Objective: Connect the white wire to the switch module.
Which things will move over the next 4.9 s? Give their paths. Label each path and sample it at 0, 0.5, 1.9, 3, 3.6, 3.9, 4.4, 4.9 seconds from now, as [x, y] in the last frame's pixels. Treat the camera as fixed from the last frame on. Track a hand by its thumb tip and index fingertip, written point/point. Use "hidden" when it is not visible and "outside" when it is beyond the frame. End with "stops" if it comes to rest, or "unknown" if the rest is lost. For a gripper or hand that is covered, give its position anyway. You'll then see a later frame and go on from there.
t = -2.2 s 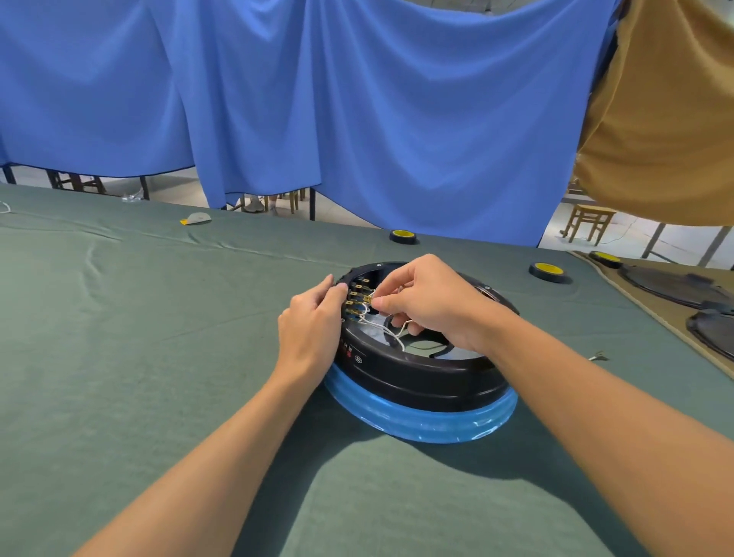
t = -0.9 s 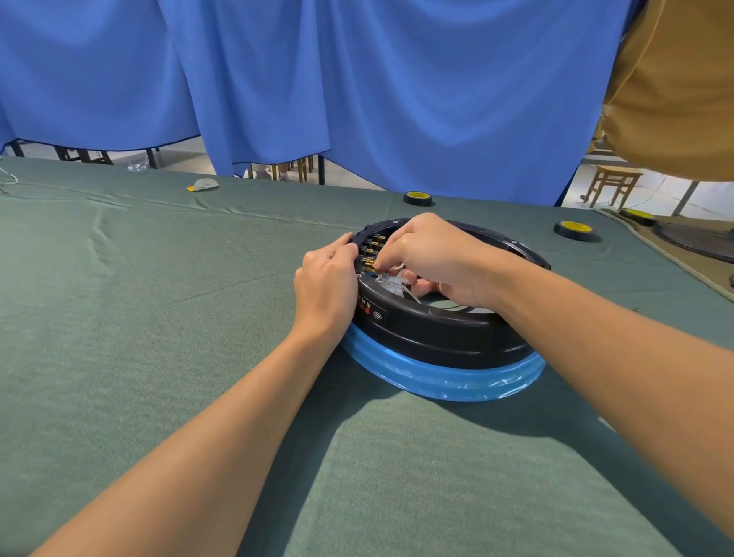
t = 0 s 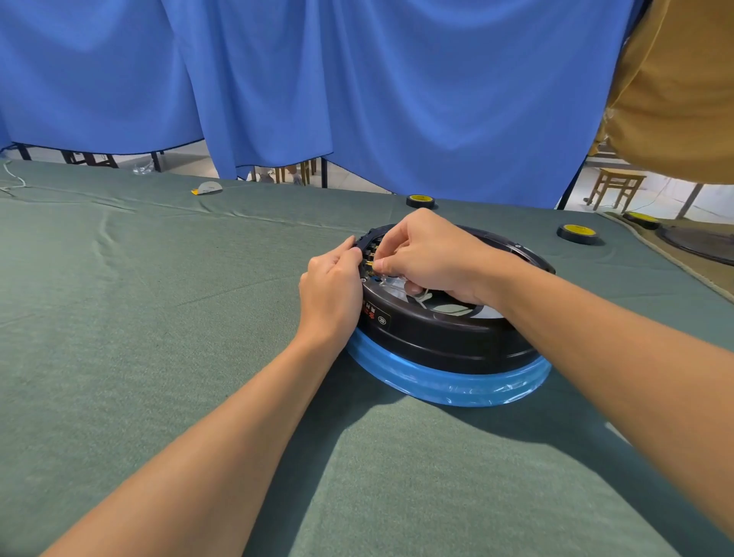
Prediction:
black and blue electric pot base: [450, 316] [454, 315] [480, 312] [448, 315] stops
white wire with brass terminals: hidden [615, 344] [612, 280] [417, 252] [396, 257] [396, 261] [416, 186] [388, 256]
left hand: [349, 248]/[354, 234] [382, 239]/[397, 232] [574, 325]/[522, 295] [368, 194]/[393, 218] [359, 248]/[362, 228] stops
right hand: [373, 264]/[371, 272] [510, 247]/[502, 254] [585, 207]/[585, 213] [408, 230]/[401, 235] [399, 239]/[386, 252] [389, 244]/[385, 241] [426, 189]/[412, 210] [393, 244]/[378, 256]

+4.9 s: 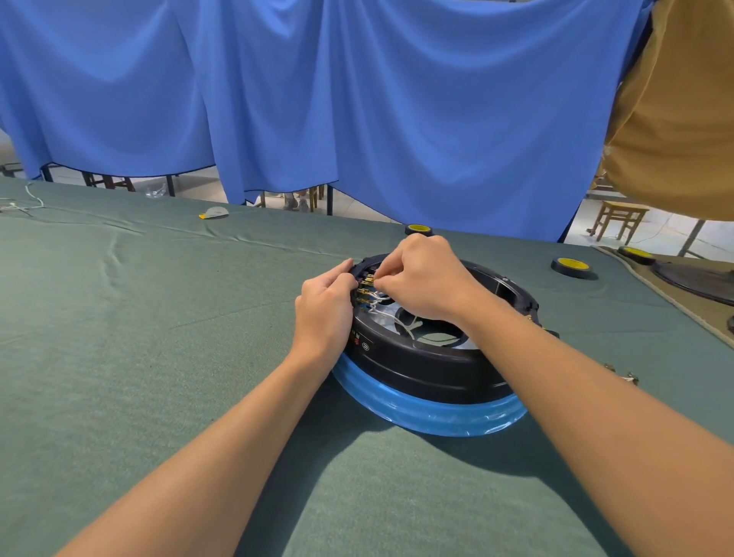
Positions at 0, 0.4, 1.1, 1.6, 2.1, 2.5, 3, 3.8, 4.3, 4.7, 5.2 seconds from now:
black and blue electric pot base: [436, 345] [435, 345] [434, 345] [435, 345] [435, 346] [435, 346] [435, 346] [453, 345] [452, 346] [449, 348] [427, 341]
white wire with brass terminals: [376, 287] [376, 290] [376, 289] [376, 290] [374, 289] [372, 291] [437, 309] stops
white wire with brass terminals: hidden hidden hidden hidden hidden hidden hidden [618, 387] [613, 382] [582, 326] [444, 256]
left hand: [350, 278]/[353, 257] [347, 279]/[352, 257] [348, 281]/[353, 259] [353, 280]/[354, 260] [353, 281]/[355, 259] [353, 280]/[355, 259] [358, 264]/[362, 241] [549, 334]/[532, 355] [552, 345]/[531, 354] [512, 296]/[511, 283] [356, 248]/[356, 236]
right hand: [383, 275]/[368, 286] [386, 280]/[370, 288] [382, 279]/[369, 286] [384, 279]/[371, 288] [377, 280]/[368, 286] [375, 277]/[364, 286] [415, 266]/[410, 279] [610, 356]/[611, 348] [591, 365]/[596, 341] [572, 306]/[574, 312] [436, 239]/[443, 246]

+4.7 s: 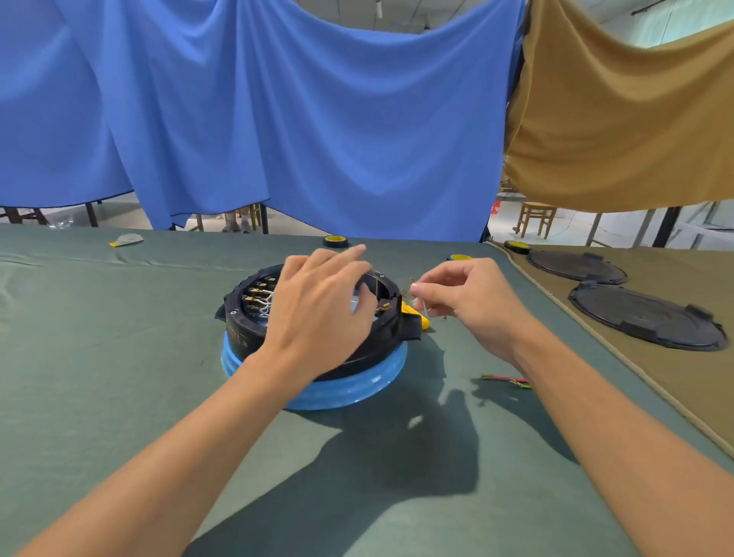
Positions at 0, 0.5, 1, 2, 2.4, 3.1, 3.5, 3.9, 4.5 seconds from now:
white wire with brass terminals: [422, 306] [311, 261] [291, 286] [280, 288] [276, 289] [274, 292] stops
left hand: [359, 287]/[364, 277] [245, 261]/[249, 251] [249, 283]/[261, 271] stops
right hand: [413, 290]/[416, 295] [305, 247]/[309, 253] [291, 274]/[288, 283] [277, 275]/[274, 281] [270, 277]/[271, 278] stops

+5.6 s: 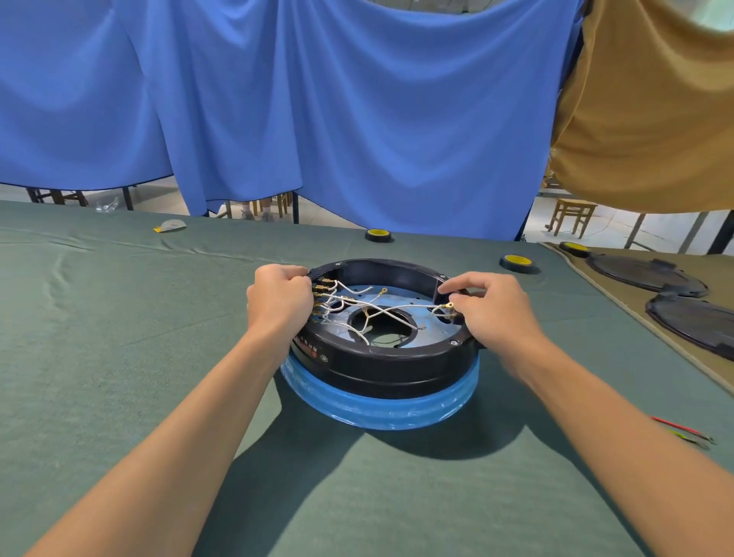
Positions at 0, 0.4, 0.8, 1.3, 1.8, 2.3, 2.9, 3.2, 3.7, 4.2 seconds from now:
black and blue electric pot base: [382, 342] [393, 338] [395, 338] [389, 352] [384, 373] stops
white wire with brass terminals: [413, 306] [433, 300] [453, 310] [444, 293] [406, 270] [402, 294] [414, 309] [416, 308] [411, 318] hidden
left hand: [298, 281]/[307, 271] [406, 285]/[410, 272] [448, 310]/[442, 312] [437, 289]/[432, 296] [396, 269]/[406, 251] [402, 287]/[400, 298] [407, 303]/[415, 309] [412, 303]/[417, 307] [415, 301]/[415, 305] [425, 290]/[421, 285]
right hand: [457, 292]/[434, 289] [471, 278]/[459, 279] [457, 311]/[459, 301] [463, 318]/[455, 298] [459, 333]/[432, 297] [458, 331]/[436, 288] [457, 328]/[438, 290] [456, 330]/[437, 291] [454, 328]/[436, 289] [454, 320]/[439, 290]

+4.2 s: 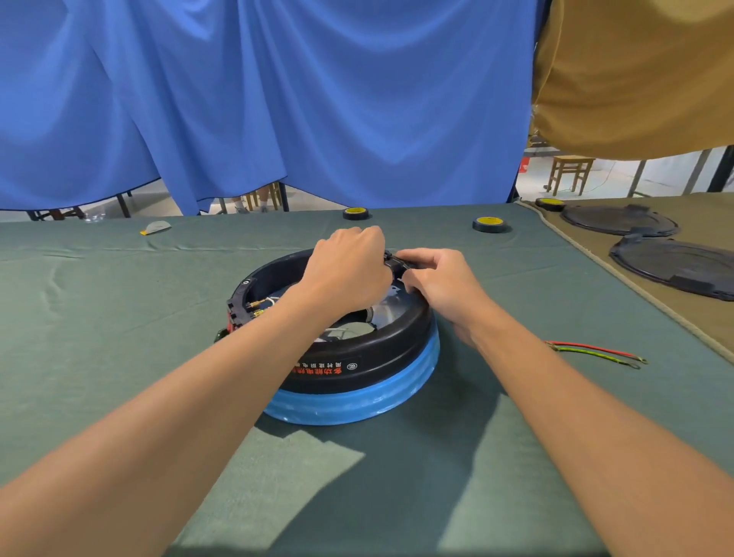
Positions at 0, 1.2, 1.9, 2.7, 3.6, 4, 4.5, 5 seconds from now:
red wire: [596, 348] [494, 261] [387, 194] [383, 267] [386, 269] [388, 269] [385, 272] [383, 274]
left hand: [375, 256]/[374, 252] [397, 261]/[404, 261] [383, 194]/[387, 196] [377, 263]/[374, 267] [377, 262]/[373, 263] [384, 263]/[379, 263] [386, 261]/[380, 263] [437, 270]/[419, 283]
right hand: [407, 281]/[394, 256] [486, 256]/[483, 260] [393, 196]/[391, 198] [416, 255]/[404, 255] [417, 254]/[406, 255] [419, 253]/[405, 253] [418, 255]/[407, 259] [500, 300]/[488, 297]

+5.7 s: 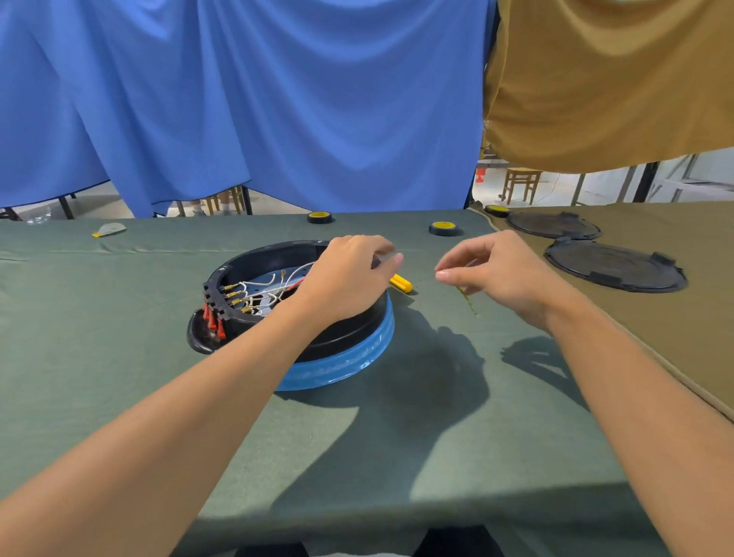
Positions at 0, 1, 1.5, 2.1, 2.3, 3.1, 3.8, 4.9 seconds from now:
black and blue electric pot base: [298, 315] [298, 315] [302, 316] [302, 315] [302, 315] [304, 313] [299, 295] [295, 260]
yellow-green wire: [466, 296] [343, 260] [347, 263] [348, 263] [349, 263] [355, 264] [345, 253] [322, 233]
left hand: [396, 249]/[392, 248] [333, 248]/[337, 252] [336, 251]/[340, 256] [336, 252]/[340, 256] [337, 253]/[342, 258] [342, 254]/[345, 253] [348, 234]/[339, 245] [340, 299]/[327, 256]
right hand: [434, 277]/[436, 276] [376, 242]/[366, 239] [373, 255]/[361, 257] [374, 253]/[362, 256] [374, 254]/[361, 257] [376, 252]/[365, 256] [344, 317]/[352, 236] [401, 283]/[401, 287]

